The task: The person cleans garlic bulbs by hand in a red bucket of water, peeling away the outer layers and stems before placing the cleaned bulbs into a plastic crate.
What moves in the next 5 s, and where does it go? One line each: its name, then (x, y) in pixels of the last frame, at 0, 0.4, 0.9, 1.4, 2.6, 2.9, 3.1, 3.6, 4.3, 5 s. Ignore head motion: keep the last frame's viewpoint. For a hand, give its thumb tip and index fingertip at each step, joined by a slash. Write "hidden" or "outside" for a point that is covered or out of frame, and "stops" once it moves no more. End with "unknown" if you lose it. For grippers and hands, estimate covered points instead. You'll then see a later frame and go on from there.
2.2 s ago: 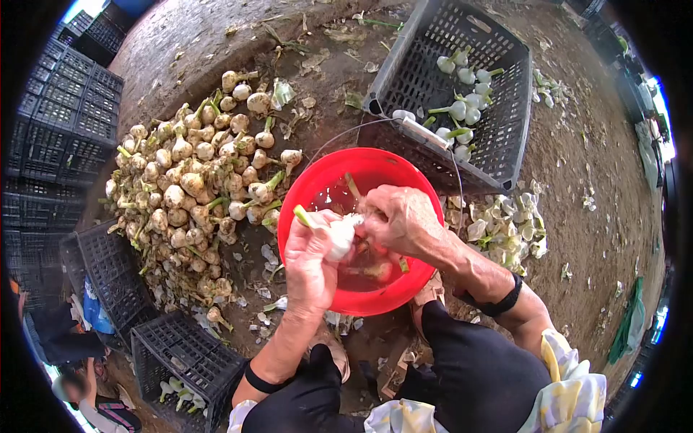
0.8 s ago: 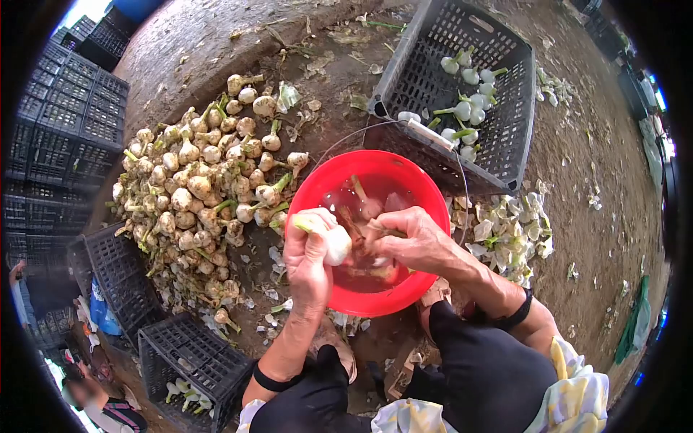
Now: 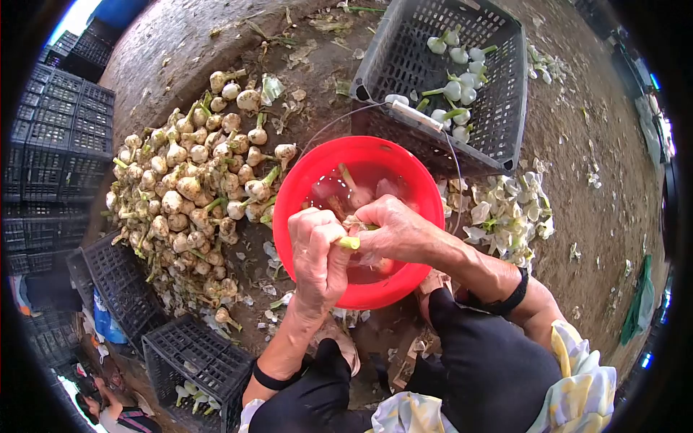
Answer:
garlic bulb with green stem: (338, 240) (309, 227) (360, 211) (437, 98) stops
garlic bulb with green stem: hidden hidden hidden hidden (331, 228) (329, 236) (331, 232) (334, 243) (318, 231) (316, 222)
left hand: (351, 233)/(341, 233) (269, 215)/(289, 213) (329, 203)/(363, 194) (316, 224)/(323, 218) (349, 233)/(326, 214) (310, 232)/(318, 216) (320, 230)/(318, 214) (342, 243)/(327, 222) (330, 243)/(301, 213) (298, 237)/(296, 213)
right hand: (347, 241)/(351, 244) (450, 248)/(439, 250) (379, 259)/(348, 199) (395, 226)/(397, 222) (346, 213)/(346, 218) (346, 219)/(343, 214) (354, 226)/(351, 224) (350, 232)/(348, 230) (343, 232)/(338, 238) (344, 228)/(332, 220)

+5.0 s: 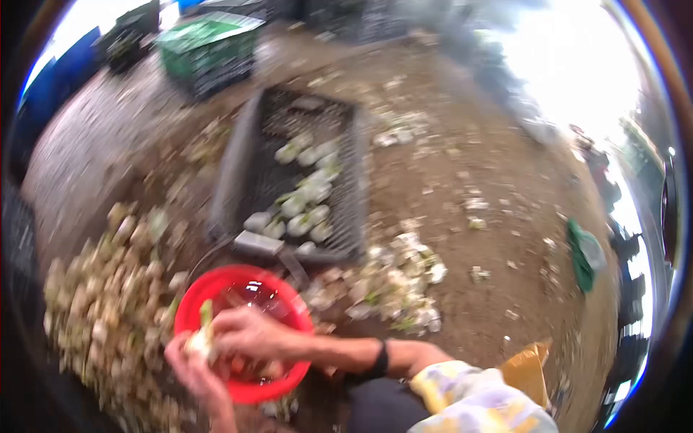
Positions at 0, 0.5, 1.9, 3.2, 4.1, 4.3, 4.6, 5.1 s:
garlic bulb with green stem: (200, 344) (235, 341) (222, 347) (231, 349) (234, 341) (241, 348) (237, 359) (239, 348)
left hand: (192, 356)/(188, 339) (194, 351)/(194, 340) (195, 345)/(203, 333) (178, 346)/(192, 343) (191, 341)/(204, 334) (207, 348)/(207, 333) (207, 364)/(189, 339) (180, 341)/(202, 336)
right hand: (217, 346)/(211, 341) (221, 339)/(219, 342) (237, 306)/(228, 306) (234, 350)/(232, 343) (245, 324)/(248, 320) (243, 336)/(234, 325) (232, 348)/(237, 340) (346, 284)/(352, 257)

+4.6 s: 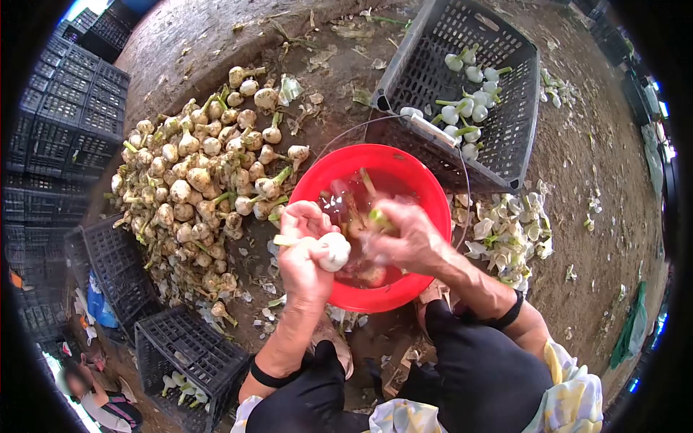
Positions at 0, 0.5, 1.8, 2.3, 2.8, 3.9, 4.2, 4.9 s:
garlic bulb with green stem: (332, 251) (338, 240) (466, 73) stops
garlic bulb with green stem: hidden hidden hidden (366, 222) (336, 235) (341, 229) (346, 226) (340, 229)
left hand: (324, 249)/(314, 212) (296, 213)/(328, 214) (387, 277)/(401, 263) (368, 213)/(376, 205) (345, 251)/(334, 207) (312, 220)/(334, 212) (351, 231)/(346, 212) (331, 219)/(340, 201)
right hand: (366, 239)/(375, 231) (507, 215)/(526, 188) (449, 184)/(455, 173) (422, 220)/(415, 217) (359, 226)/(358, 230) (366, 229)/(356, 226) (354, 228)/(346, 224) (355, 228)/(354, 216)

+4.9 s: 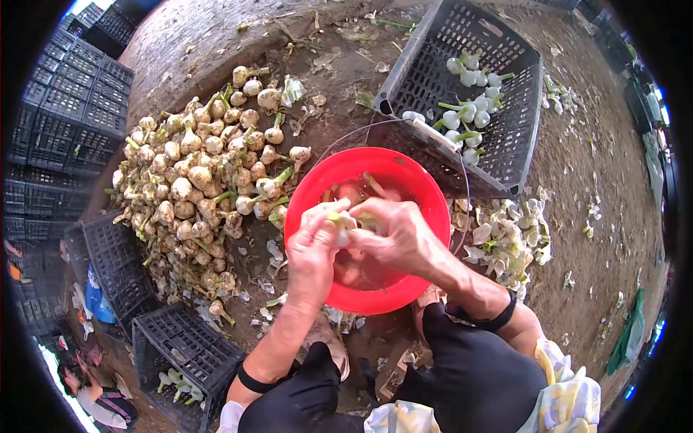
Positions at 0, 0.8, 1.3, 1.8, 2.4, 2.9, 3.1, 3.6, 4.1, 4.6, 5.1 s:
garlic bulb with green stem: (340, 231) (342, 240) (320, 239) (334, 246) (338, 256) (338, 248) (315, 212) (454, 100) stops
garlic bulb with green stem: hidden hidden hidden hidden hidden hidden (392, 243) (392, 243) (353, 240) (353, 232) (347, 235)
left hand: (331, 221)/(341, 204) (326, 226)/(334, 221) (294, 212)/(313, 219) (320, 200)/(341, 226) (363, 233)/(355, 235) (320, 199)/(336, 222) (314, 165)/(338, 183) (327, 214)/(338, 212) (335, 237)/(339, 219) (378, 248)/(353, 216) (360, 245)/(346, 221)
right hand: (355, 230)/(354, 218) (382, 228)/(392, 222) (402, 231)/(406, 229) (427, 241)/(420, 244) (372, 256)/(382, 270) (382, 265)/(387, 248) (396, 326)/(398, 322) (475, 249)/(474, 243) (379, 238)/(379, 235) (377, 226)/(369, 228) (369, 227)/(362, 229)

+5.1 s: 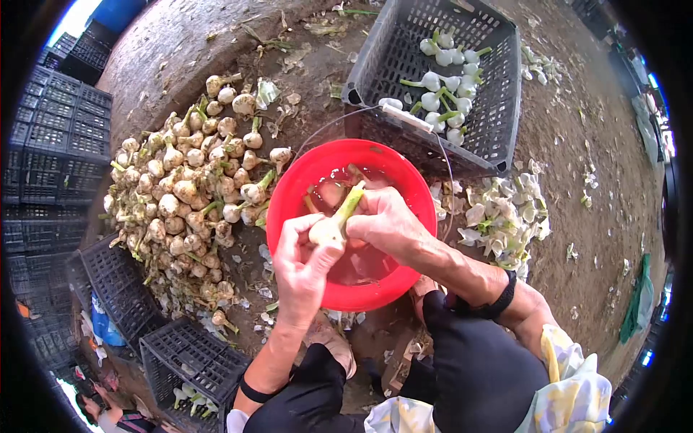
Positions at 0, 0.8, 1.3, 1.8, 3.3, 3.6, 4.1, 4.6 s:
garlic bulb with green stem: (327, 233) (332, 237) (332, 232) (324, 235) (330, 161) (447, 80) stops
left hand: (336, 243)/(322, 219) (306, 229)/(321, 221) (315, 230)/(323, 219) (302, 225)/(311, 219) (320, 147)/(336, 134) (292, 171)/(308, 166) (315, 234)/(321, 224) (325, 239)/(308, 209)
right hand: (347, 223)/(340, 225) (351, 222)/(344, 225) (351, 211)/(350, 220) (338, 235)/(342, 228) (514, 212)/(508, 206) (425, 235)/(422, 227) (378, 270)/(368, 262) (350, 219)/(348, 224)

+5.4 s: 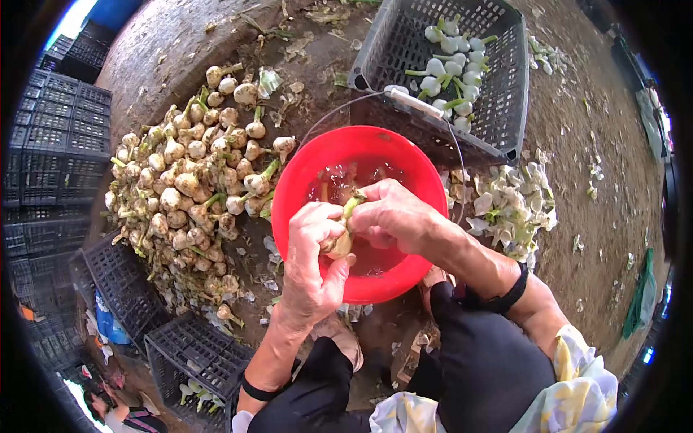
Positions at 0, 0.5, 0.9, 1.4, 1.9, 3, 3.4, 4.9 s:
garlic bulb with green stem: (337, 240) (301, 222) (332, 228) (329, 234) (314, 225) (330, 209) (326, 216) (338, 214)
left hand: (348, 256)/(338, 231) (273, 217)/(296, 201) (346, 248)/(336, 223) (311, 232)/(319, 213) (284, 223)/(311, 200) (292, 210)/(315, 180) (351, 230)/(330, 189) (315, 205)/(325, 179)
right hand: (355, 221)/(352, 229) (359, 226)/(357, 217) (357, 215)/(352, 218) (344, 220)/(338, 216) (348, 226)/(337, 221) (364, 223)/(345, 214) (348, 242)/(346, 226) (361, 201)/(368, 195)

